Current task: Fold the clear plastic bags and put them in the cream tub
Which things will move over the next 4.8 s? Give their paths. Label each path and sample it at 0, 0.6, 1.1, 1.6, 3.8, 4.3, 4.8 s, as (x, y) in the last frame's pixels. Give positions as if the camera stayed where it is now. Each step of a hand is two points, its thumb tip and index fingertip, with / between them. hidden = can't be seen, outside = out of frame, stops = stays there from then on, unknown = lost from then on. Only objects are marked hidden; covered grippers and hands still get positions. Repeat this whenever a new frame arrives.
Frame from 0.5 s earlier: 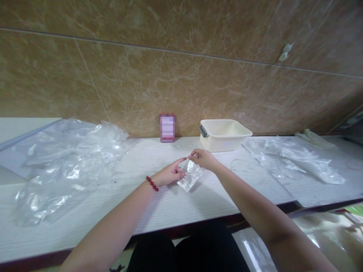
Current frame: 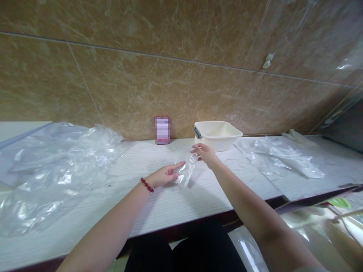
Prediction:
clear plastic bag: (187, 171) (183, 166) (178, 166) (179, 163) hidden hidden hidden
left hand: (180, 176)/(186, 163) (179, 176)/(182, 156) (176, 165)/(171, 149) (175, 163)/(171, 148) (172, 157)/(170, 152) stops
right hand: (193, 146)/(192, 150) (185, 160)/(185, 160) (182, 162)/(182, 163) (185, 158)/(184, 159) unknown

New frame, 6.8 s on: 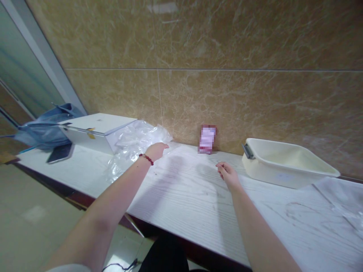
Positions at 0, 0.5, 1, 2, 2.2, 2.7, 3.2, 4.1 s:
clear plastic bag: hidden hidden hidden hidden (155, 144) (152, 143) (155, 147) (194, 180)
left hand: (162, 150)/(170, 148) (152, 152)/(159, 149) (158, 151)/(158, 152) (154, 142)/(154, 139) (156, 140)/(154, 140) (147, 124)/(148, 126) (163, 131)/(161, 133) (188, 165)/(186, 165)
right hand: (218, 166)/(217, 167) (218, 165)/(217, 167) (218, 165)/(217, 166) (219, 165)/(217, 166) (218, 165)/(217, 166) (219, 165)/(217, 166) (217, 163)/(216, 165) (204, 164)/(206, 165)

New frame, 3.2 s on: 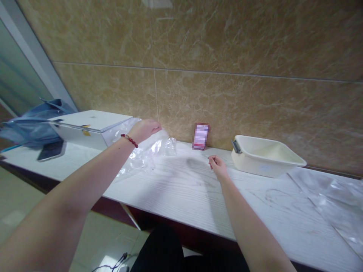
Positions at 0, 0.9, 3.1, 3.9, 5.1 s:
clear plastic bag: (153, 144) (189, 171) (204, 141) (199, 174) (204, 183)
left hand: (161, 129)/(159, 130) (184, 159)/(182, 159) (193, 133)/(190, 131) (183, 166)/(187, 167) (189, 200)/(195, 191)
right hand: (210, 157)/(209, 159) (198, 157)/(200, 158) (221, 137)/(219, 135) (215, 182)/(211, 181) (222, 207)/(214, 195)

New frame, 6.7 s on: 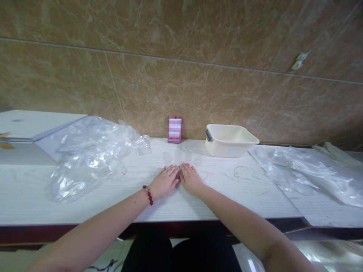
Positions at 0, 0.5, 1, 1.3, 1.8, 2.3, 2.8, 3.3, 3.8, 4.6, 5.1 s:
clear plastic bag: (179, 170) (177, 171) (175, 173) (176, 173) (176, 173) (176, 173) (176, 173) (175, 173) (177, 172) (179, 172) (175, 177)
left hand: (177, 180)/(179, 170) (166, 178)/(169, 168) (154, 165)/(152, 161) (159, 164)/(156, 166) (160, 167)/(158, 165) (158, 163)/(160, 160) (177, 188)/(179, 171) (167, 176)/(168, 161) (181, 195)/(181, 175) (181, 201)/(181, 176) (169, 180)/(169, 162)

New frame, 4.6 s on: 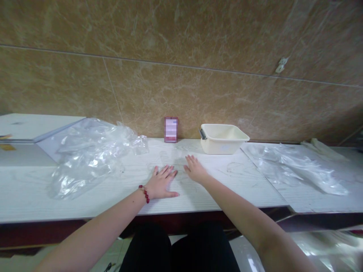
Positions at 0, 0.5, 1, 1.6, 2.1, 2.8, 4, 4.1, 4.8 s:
left hand: (177, 195)/(177, 172) (165, 175)/(166, 159) (152, 162)/(148, 162) (157, 162)/(157, 160) (165, 163)/(165, 158) (157, 167)/(158, 168) (161, 177)/(164, 170) stops
right hand: (185, 166)/(186, 157) (173, 179)/(176, 166) (169, 165)/(166, 165) (167, 173)/(160, 174) (167, 167)/(168, 159) (175, 169)/(170, 171) (177, 170)/(173, 171) (178, 169)/(175, 171) (172, 175)/(170, 168)

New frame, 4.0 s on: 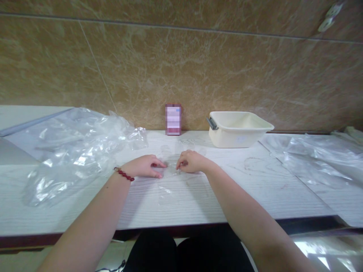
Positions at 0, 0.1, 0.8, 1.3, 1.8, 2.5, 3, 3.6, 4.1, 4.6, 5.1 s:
clear plastic bag: (175, 173) (176, 173) (176, 173) (175, 172) (176, 172) (179, 167) (190, 159) (192, 156) (191, 156) (192, 157) (193, 159)
left hand: (161, 177)/(166, 167) (161, 178)/(166, 167) (161, 178)/(166, 166) (159, 179)/(165, 166) (158, 179)/(162, 166) (160, 161)/(157, 162) (177, 164)/(178, 159) (199, 171)/(198, 163) (190, 146)/(192, 147) (191, 147)/(193, 148) (187, 157)/(189, 157)
right hand: (182, 167)/(177, 169) (183, 167)/(179, 169) (176, 174)/(173, 165) (180, 172)/(177, 164) (182, 172)/(179, 164) (205, 150)/(205, 148) (205, 147)/(203, 148) (198, 149)/(198, 146) (194, 153)/(193, 149) (195, 155)/(191, 150) (200, 153)/(196, 152)

